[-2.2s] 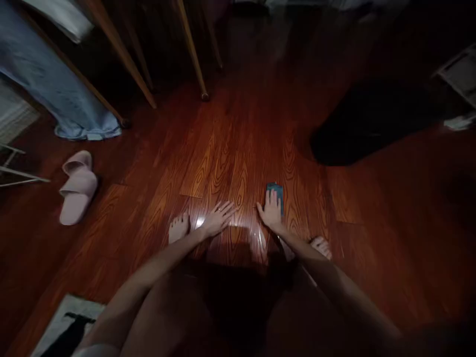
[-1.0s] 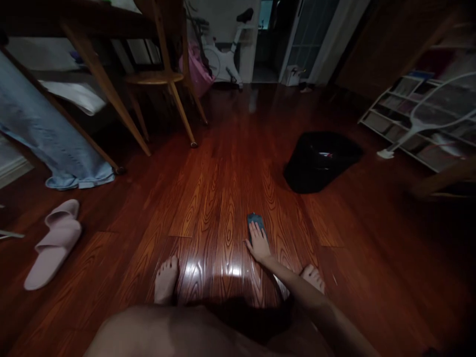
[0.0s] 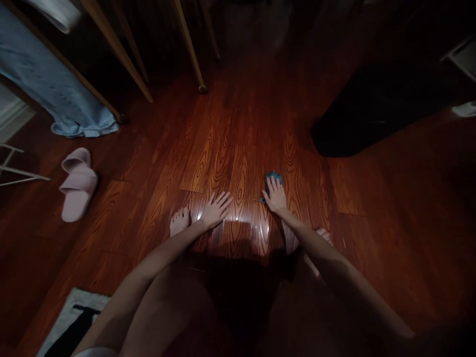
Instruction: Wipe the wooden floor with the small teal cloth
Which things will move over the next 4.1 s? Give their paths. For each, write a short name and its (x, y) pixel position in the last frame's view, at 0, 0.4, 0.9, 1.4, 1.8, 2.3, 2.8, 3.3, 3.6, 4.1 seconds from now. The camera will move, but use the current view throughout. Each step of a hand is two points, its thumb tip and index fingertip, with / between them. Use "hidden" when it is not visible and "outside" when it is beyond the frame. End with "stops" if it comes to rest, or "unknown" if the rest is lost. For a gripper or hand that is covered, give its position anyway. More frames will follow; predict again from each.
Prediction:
small teal cloth: (274, 183) (242, 203) (262, 195) (264, 185) (271, 184) (248, 192) (258, 192) (262, 189) (249, 192) (261, 196)
right hand: (262, 190)/(267, 177) (239, 221)/(234, 205) (249, 209)/(256, 192) (256, 196)/(258, 182) (263, 193)/(267, 179) (245, 210)/(242, 195) (248, 209)/(251, 192) (250, 205)/(255, 188) (247, 207)/(243, 194) (251, 211)/(255, 195)

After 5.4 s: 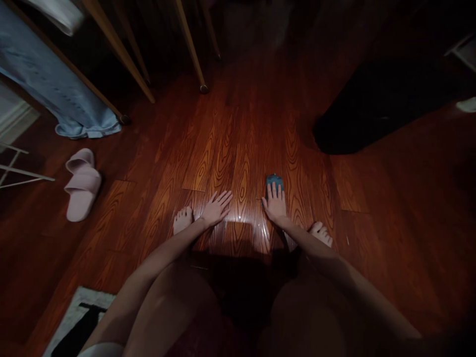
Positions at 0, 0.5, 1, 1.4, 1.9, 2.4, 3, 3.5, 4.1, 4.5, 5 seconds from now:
small teal cloth: (275, 186) (259, 186) (241, 201) (280, 183) (250, 189) (237, 200) (189, 183) (211, 183) (243, 198) (225, 180) (210, 177)
left hand: (231, 209)/(234, 195) (231, 209)/(235, 194) (230, 209)/(234, 193) (230, 209)/(233, 194) (229, 208)/(231, 192) (244, 219)/(249, 201) (204, 190)/(194, 182) (227, 198)/(222, 184) (244, 217)/(247, 206) (232, 194)/(231, 180) (219, 189)/(216, 175)
right hand: (262, 197)/(269, 182) (252, 200)/(252, 186) (240, 221)/(236, 205) (268, 193)/(274, 179) (245, 204)/(243, 191) (245, 206)/(240, 195) (254, 204)/(250, 191) (255, 205)/(251, 191) (260, 206)/(253, 194) (265, 212)/(258, 198) (264, 211)/(257, 197)

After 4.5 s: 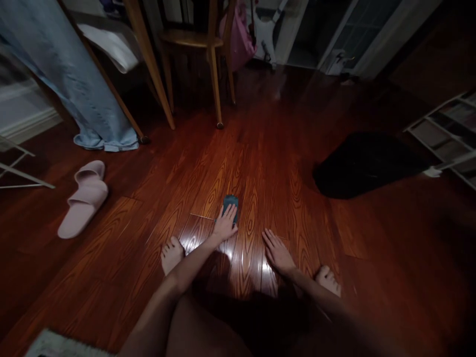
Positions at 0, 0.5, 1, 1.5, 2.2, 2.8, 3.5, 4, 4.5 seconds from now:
small teal cloth: (230, 208) (216, 204) (244, 230) (212, 214) (210, 213) (238, 230) (235, 229) (226, 229) (202, 206)
left hand: (236, 224)/(236, 209) (223, 217)/(222, 202) (254, 256)/(253, 240) (225, 224)/(219, 209) (223, 225)/(219, 211) (243, 249)/(247, 232) (241, 249)/(246, 232) (231, 250)/(234, 232) (212, 214)/(208, 203)
right hand: (268, 248)/(262, 232) (266, 247)/(261, 231) (258, 243)/(254, 227) (256, 243)/(256, 227) (258, 243)/(256, 227) (262, 245)/(259, 229) stops

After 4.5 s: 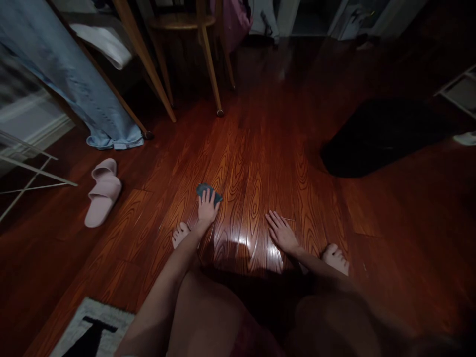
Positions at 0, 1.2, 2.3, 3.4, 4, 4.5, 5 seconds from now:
small teal cloth: (208, 194) (252, 226) (226, 204) (252, 214) (275, 203) (291, 197) (253, 216)
left hand: (219, 202)/(214, 191) (250, 246)/(259, 232) (233, 217)/(233, 204) (236, 223)/(233, 206) unknown
right hand: (269, 227)/(265, 213) (270, 228)/(265, 213) (270, 227)/(265, 213) (255, 233)/(246, 223) (277, 215)/(275, 211) (283, 204)/(285, 201) (252, 236)/(246, 222)

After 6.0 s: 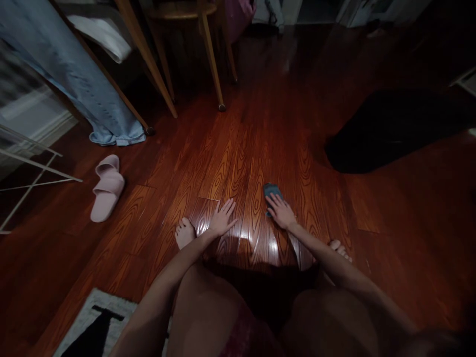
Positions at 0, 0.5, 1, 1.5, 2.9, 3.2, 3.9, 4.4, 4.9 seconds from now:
small teal cloth: (273, 196) (271, 209) (295, 202) (273, 200) (287, 200) (268, 216) (269, 218) (287, 209) (273, 204)
right hand: (269, 208)/(265, 197) (263, 226)/(262, 212) (283, 211)/(286, 198) (271, 213)/(266, 201) (280, 208)/(281, 197) (267, 229)/(263, 214) (266, 232)/(262, 219) (281, 217)/(283, 204) (269, 215)/(270, 203)

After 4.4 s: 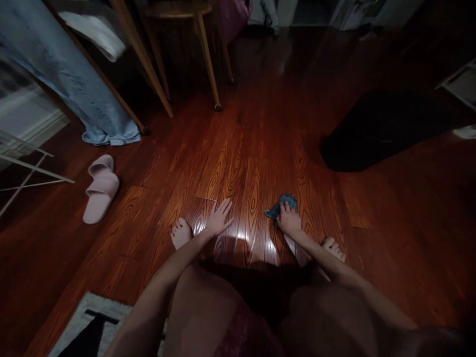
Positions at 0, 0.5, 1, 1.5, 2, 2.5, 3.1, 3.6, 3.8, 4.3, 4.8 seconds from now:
small teal cloth: (283, 207) (269, 203) (257, 210) (273, 202) (272, 203) (269, 203) (289, 201) (262, 209) (281, 202) (254, 211) (257, 216)
right hand: (277, 216)/(279, 203) (266, 214)/(267, 201) (251, 228)/(255, 208) (270, 214)/(265, 197) (262, 214)/(269, 198) (269, 219)/(262, 202) (278, 210)/(281, 192) (257, 220)/(253, 211) (270, 209)/(273, 195) (252, 223)/(246, 209) (252, 231)/(249, 215)

